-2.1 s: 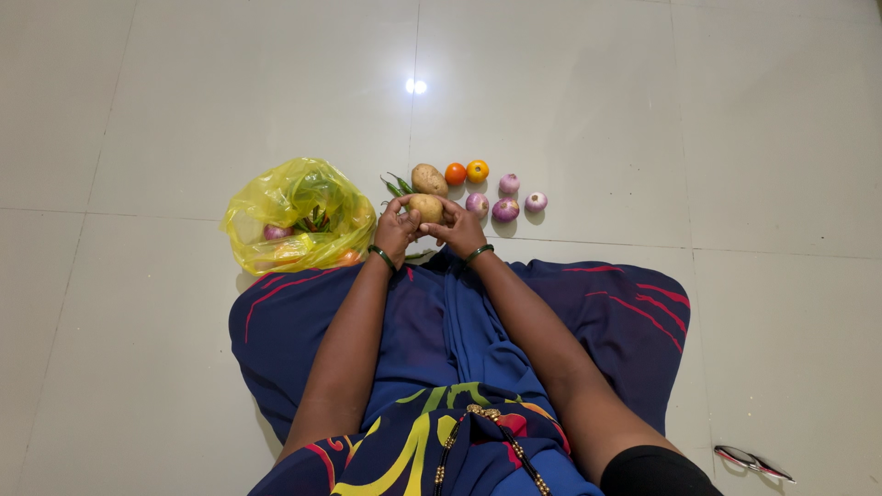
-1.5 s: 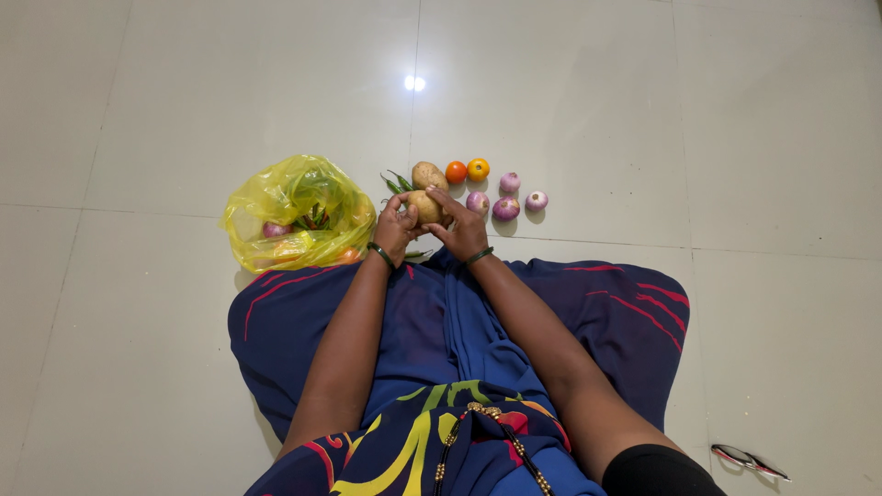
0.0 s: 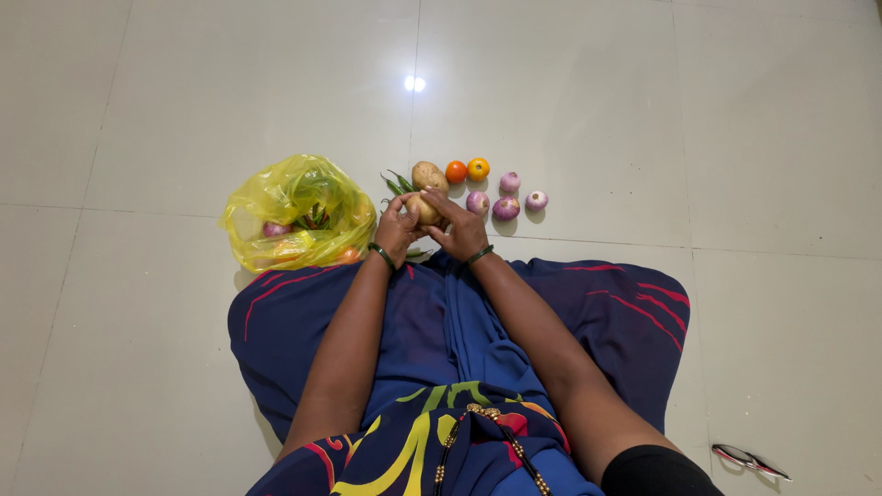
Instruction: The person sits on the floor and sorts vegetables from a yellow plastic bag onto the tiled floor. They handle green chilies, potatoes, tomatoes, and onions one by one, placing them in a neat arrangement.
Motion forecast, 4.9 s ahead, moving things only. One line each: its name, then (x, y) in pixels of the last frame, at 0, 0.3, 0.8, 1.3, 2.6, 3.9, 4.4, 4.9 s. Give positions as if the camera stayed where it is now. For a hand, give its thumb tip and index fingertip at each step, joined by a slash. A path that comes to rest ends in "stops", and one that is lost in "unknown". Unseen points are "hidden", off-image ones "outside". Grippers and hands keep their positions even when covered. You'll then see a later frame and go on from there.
left hand: (416, 204)/(416, 195) (418, 205)/(417, 194) (418, 205)/(418, 192) (415, 203)/(420, 193) (418, 206)/(418, 208) (417, 208)/(423, 201) (392, 191)/(404, 180) (395, 192)/(415, 187)
right hand: (428, 231)/(424, 191) (427, 231)/(429, 189) (423, 228)/(431, 192) (425, 225)/(432, 192) (426, 230)/(434, 191) (431, 201)/(435, 182) (405, 203)/(398, 178) (411, 202)/(401, 176)

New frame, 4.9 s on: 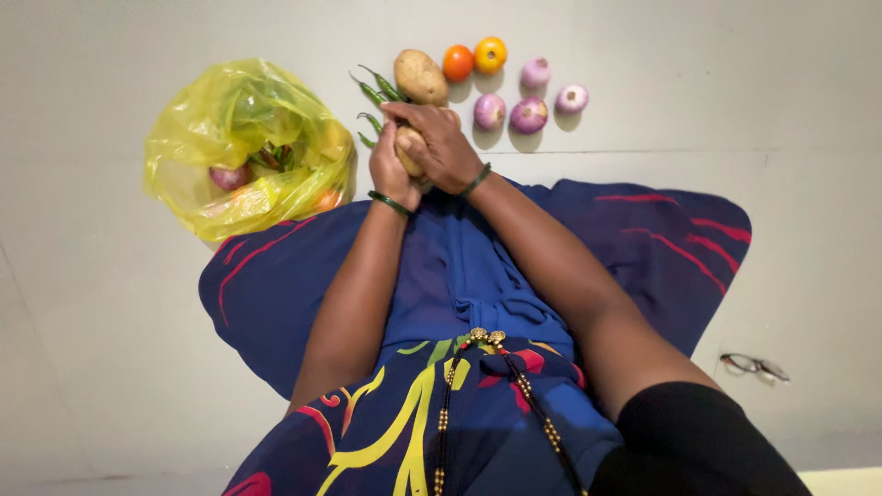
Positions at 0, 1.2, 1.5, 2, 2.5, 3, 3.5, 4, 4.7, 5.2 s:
smooth round potato: (413, 147) (418, 157) (431, 146) (437, 149) (429, 155) (427, 155) (416, 146) (413, 146) (426, 146) (429, 139)
left hand: (385, 122)/(408, 112) (403, 146)/(414, 139) (433, 164)/(419, 139) (444, 165)/(422, 140) (440, 164)/(412, 145) (436, 162)/(414, 144) (430, 161)/(402, 139) (427, 163)/(398, 135) (425, 149)/(413, 136) (429, 140)/(420, 128)
right hand: (403, 142)/(388, 107) (420, 177)/(416, 132) (429, 164)/(433, 123) (433, 163)/(440, 131) (439, 164)/(427, 141) (430, 166)/(423, 142) (420, 161)/(411, 131) (415, 167)/(405, 133) (432, 173)/(437, 128) (432, 162)/(435, 118)

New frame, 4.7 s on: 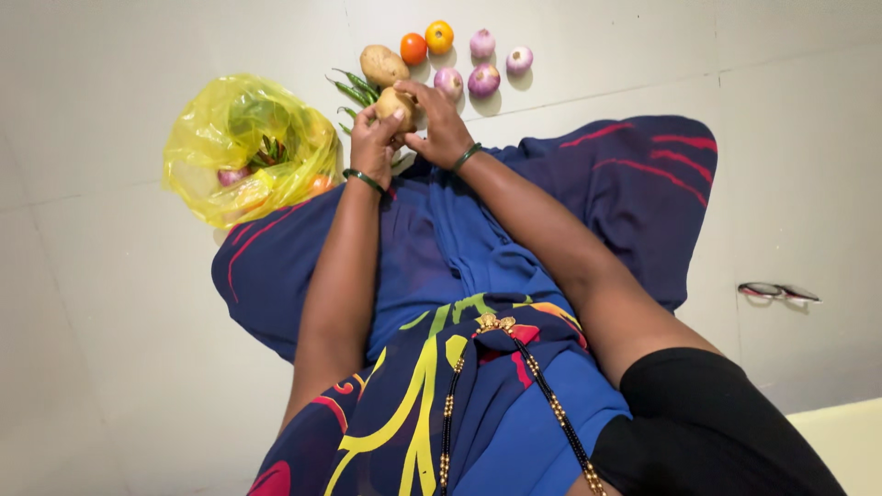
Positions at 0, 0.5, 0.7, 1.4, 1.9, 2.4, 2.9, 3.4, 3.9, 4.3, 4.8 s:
smooth round potato: (395, 109) (396, 100) (400, 102) (397, 98) (387, 95) (391, 87) (394, 90) (395, 90) (402, 89) (396, 97) (395, 106)
left hand: (396, 113)/(383, 103) (396, 100)/(386, 92) (407, 100)/(398, 91) (390, 98)/(380, 88) (371, 89)/(380, 81) (377, 91)/(384, 83) (386, 89)/(391, 79) (387, 97)/(388, 83) (390, 98)/(390, 87) (372, 89)/(390, 97) (380, 96)/(393, 92)
right hand: (406, 136)/(400, 85) (404, 124)/(396, 74) (400, 128)/(396, 74) (403, 125)/(390, 67) (392, 117)/(386, 67) (402, 86)/(393, 56) (410, 77)/(395, 64) (389, 106)/(391, 58) (395, 103)/(397, 61) (388, 129)/(388, 72) (396, 130)/(379, 80)

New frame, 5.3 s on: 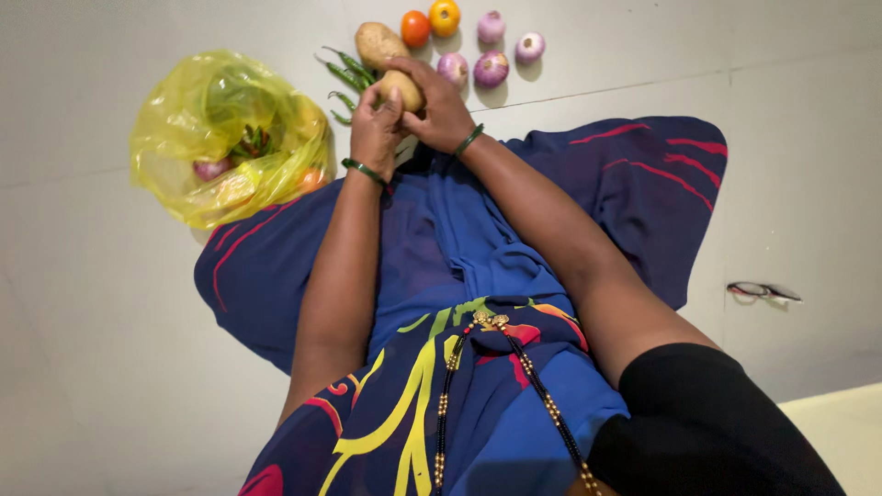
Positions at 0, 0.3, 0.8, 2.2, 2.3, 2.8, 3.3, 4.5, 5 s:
smooth round potato: (400, 92) (403, 90) (397, 91) (417, 99) (413, 102) (406, 98) (403, 92) (412, 101) (407, 100)
left hand: (392, 88)/(396, 81) (376, 81)/(405, 81) (388, 91)/(404, 99) (407, 90)/(418, 83) (407, 94)/(415, 83) (404, 94)/(402, 84) (403, 91)/(396, 88) (409, 97)/(414, 90) (398, 94)/(413, 88)
right hand: (401, 109)/(391, 62) (399, 107)/(393, 65) (404, 92)/(387, 66) (420, 74)/(405, 72) (418, 79)/(404, 75) (413, 95)/(398, 75) (412, 78)/(397, 64) (412, 89)/(398, 78) (403, 114)/(388, 78)

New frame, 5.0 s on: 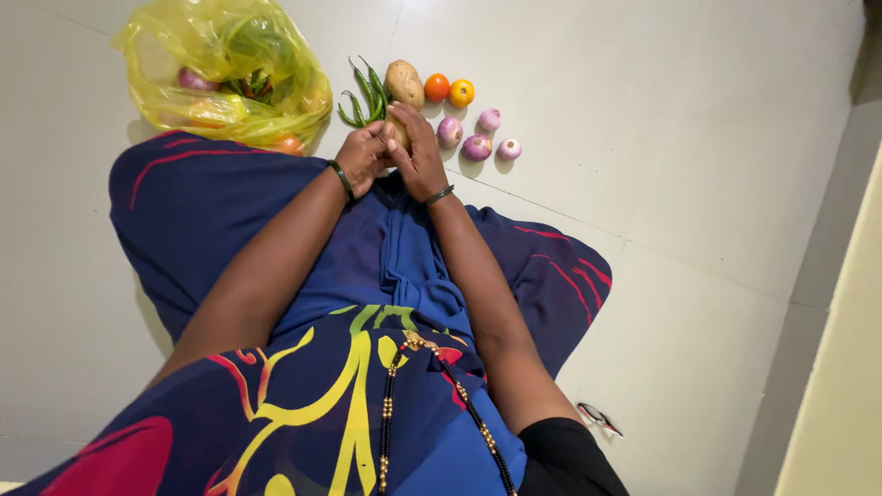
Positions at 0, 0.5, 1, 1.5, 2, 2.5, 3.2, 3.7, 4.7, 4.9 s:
smooth round potato: (397, 135) (392, 127) (446, 118) (444, 126) (414, 153) hidden hidden hidden hidden hidden
bunch of green chilies: (365, 96) (365, 96) (365, 96) (365, 96) (354, 90) (343, 91) (346, 104) (356, 120) stops
left hand: (391, 126)/(403, 129) (390, 137)/(388, 109) (385, 149)/(388, 116) (390, 166)/(410, 129) (357, 147)/(372, 104) (352, 144)/(366, 106) (357, 157)/(356, 115) (342, 123)/(336, 109) (261, 83)/(259, 74) (246, 89)/(243, 82)
right hand: (390, 144)/(393, 109) (386, 149)/(395, 102) (445, 119)/(460, 105) (434, 127)/(462, 116) (402, 163)/(418, 135) (383, 172)/(397, 138) (380, 165)/(401, 140) (384, 162)/(399, 137) (390, 156)/(400, 129) (389, 154)/(396, 127)

